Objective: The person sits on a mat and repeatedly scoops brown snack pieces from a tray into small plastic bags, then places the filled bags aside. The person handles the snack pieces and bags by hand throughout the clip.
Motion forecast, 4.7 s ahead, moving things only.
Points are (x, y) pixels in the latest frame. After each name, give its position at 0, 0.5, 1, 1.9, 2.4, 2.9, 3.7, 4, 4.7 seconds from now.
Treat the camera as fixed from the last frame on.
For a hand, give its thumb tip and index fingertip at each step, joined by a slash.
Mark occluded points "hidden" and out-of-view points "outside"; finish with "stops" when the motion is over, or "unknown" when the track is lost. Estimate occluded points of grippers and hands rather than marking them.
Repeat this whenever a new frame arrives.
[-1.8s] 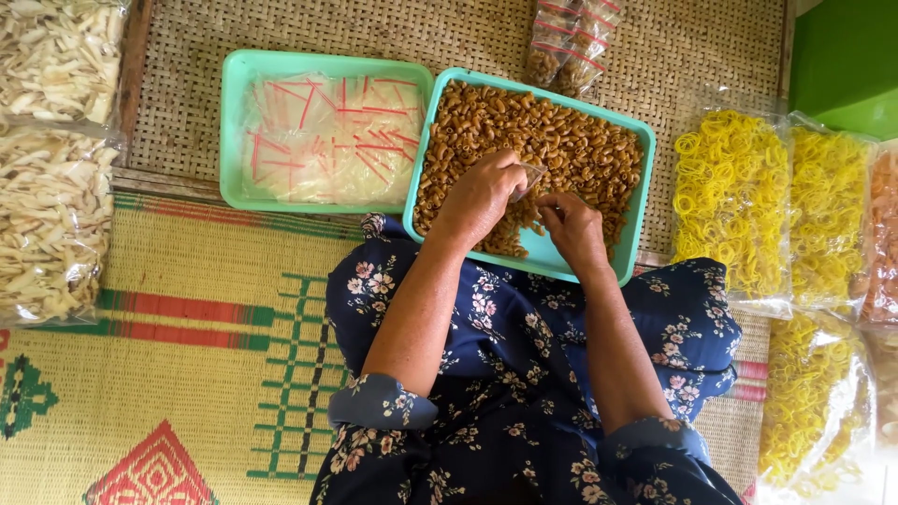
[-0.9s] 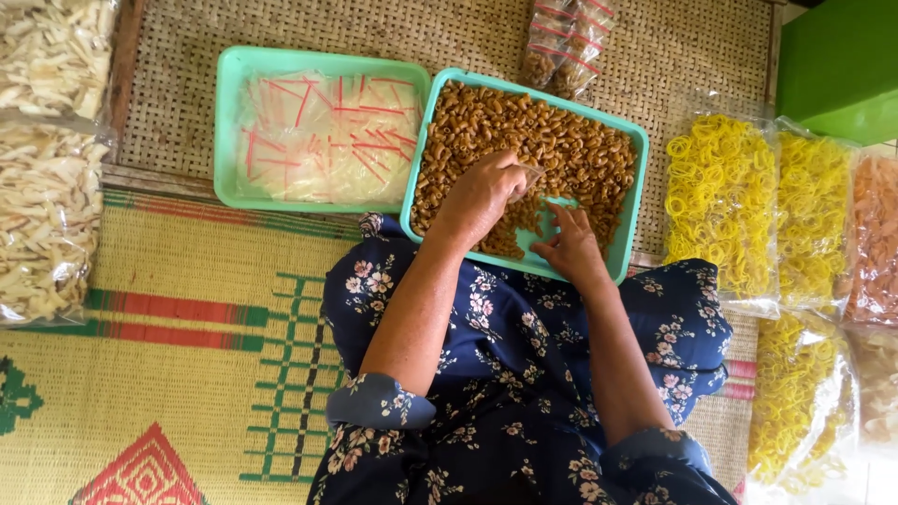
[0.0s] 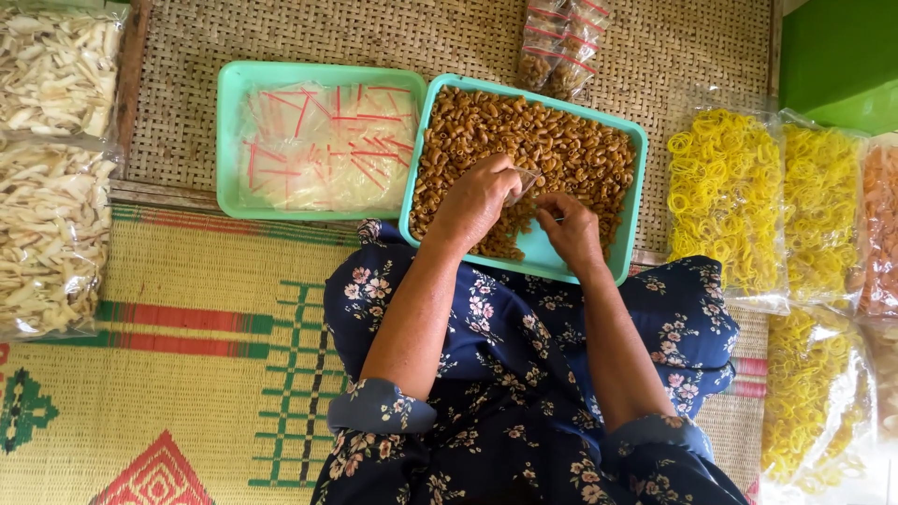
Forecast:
right hand: (539, 213)/(538, 201) (524, 170)/(516, 154) (520, 158)/(515, 140) (513, 222)/(526, 186) (536, 214)/(532, 205) (528, 177)/(519, 158) (511, 221)/(526, 186) (529, 212)/(529, 195) (525, 171)/(517, 151)

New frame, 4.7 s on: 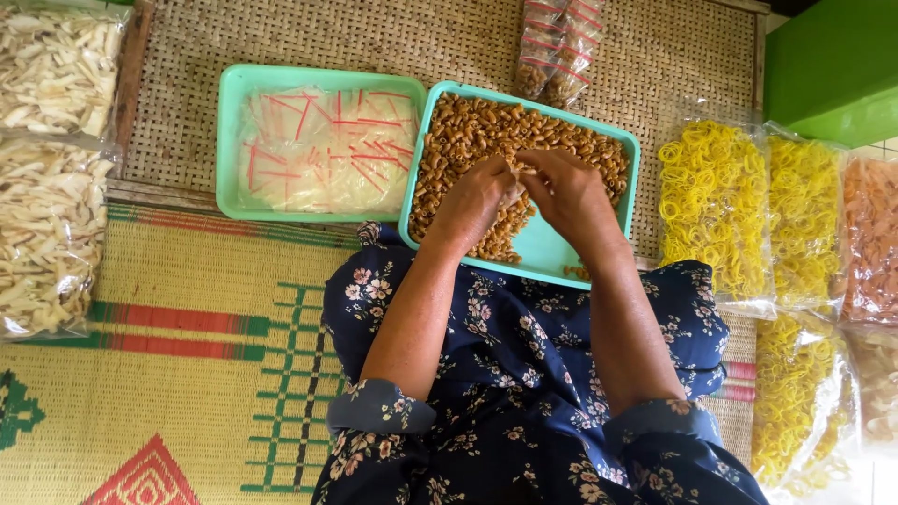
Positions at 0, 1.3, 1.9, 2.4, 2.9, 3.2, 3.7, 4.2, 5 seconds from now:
small clear zip bag: (514, 185) (519, 187) (516, 188) (531, 177) (520, 183) (518, 186) (521, 186) (521, 186) (515, 194)
left hand: (502, 187)/(505, 204) (505, 189)/(505, 201) (506, 192)/(504, 205) (520, 183)/(516, 195) (512, 185)/(506, 201) (511, 191)/(508, 207) (509, 192)/(507, 208) (507, 190)/(506, 202) (506, 199)/(509, 209)
right hand: (524, 175)/(517, 156) (533, 218)/(531, 205) (535, 178)/(531, 161) (520, 243)/(543, 200) (522, 223)/(525, 209) (543, 203)/(540, 194) (541, 223)/(550, 193) (506, 226)/(520, 197) (536, 183)/(535, 170)

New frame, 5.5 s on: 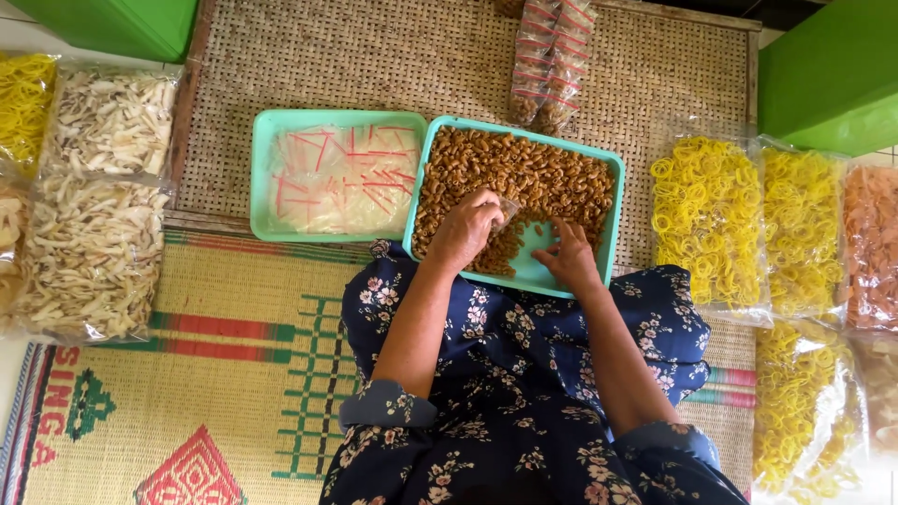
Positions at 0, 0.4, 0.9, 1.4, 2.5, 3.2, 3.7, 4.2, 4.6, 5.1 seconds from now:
right hand: (535, 254)/(553, 218) (505, 253)/(511, 228) (525, 214)/(522, 211) (527, 259)/(535, 232) (514, 210)/(508, 201) (502, 268)/(516, 237) (518, 258)/(515, 247) (515, 202)/(511, 186) (521, 274)/(530, 250) (502, 253)/(504, 242)

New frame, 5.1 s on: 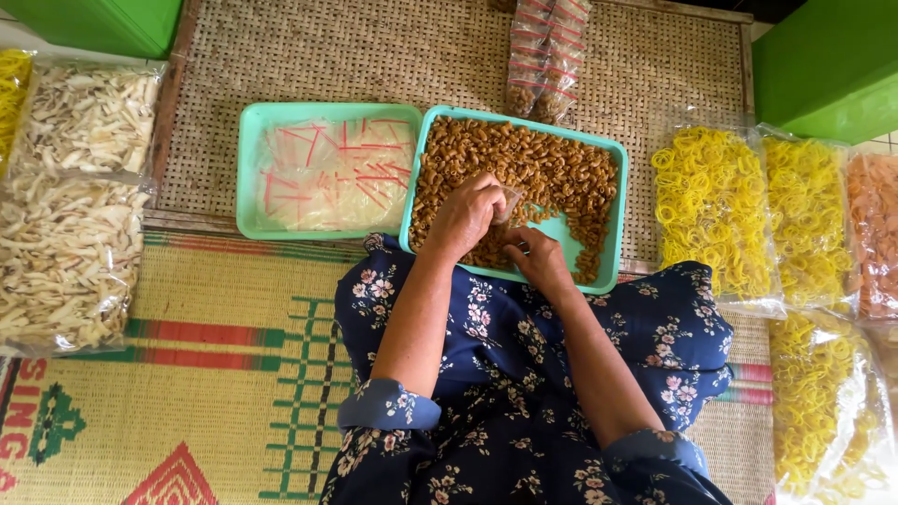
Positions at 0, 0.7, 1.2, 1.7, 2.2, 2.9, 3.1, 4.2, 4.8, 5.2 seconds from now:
small clear zip bag: (507, 205) (504, 202) (503, 203) (504, 203) (504, 202) (504, 203) (503, 202) (559, 222) (545, 225) (547, 224)
left hand: (494, 201)/(496, 214) (496, 204)/(498, 211) (489, 200)/(492, 208) (489, 204)/(495, 209) (490, 201)/(494, 211) (489, 202)/(494, 209) (495, 204)/(497, 211) (552, 237)/(552, 231) (554, 229)/(548, 206) (549, 215)/(550, 210)
right hand: (505, 249)/(507, 238) (522, 187)/(519, 172) (492, 258)/(507, 225) (521, 228)/(520, 218) (533, 211)/(541, 184) (528, 219)/(525, 210) (526, 189)/(525, 176) (565, 230)/(567, 228) (561, 223)/(561, 216) (555, 227)/(559, 202)

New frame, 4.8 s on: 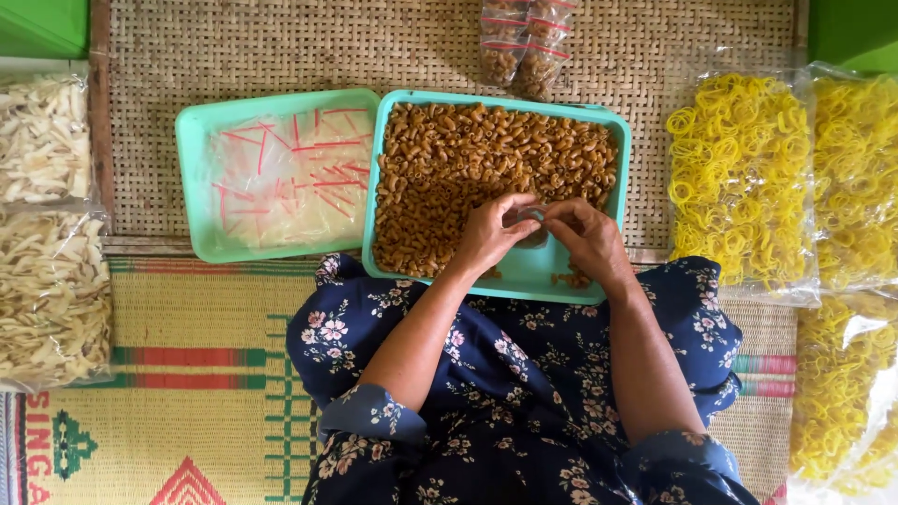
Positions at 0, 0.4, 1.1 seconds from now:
right hand: (546, 223)/(546, 216) (540, 229)/(545, 197) (540, 217)/(539, 222)

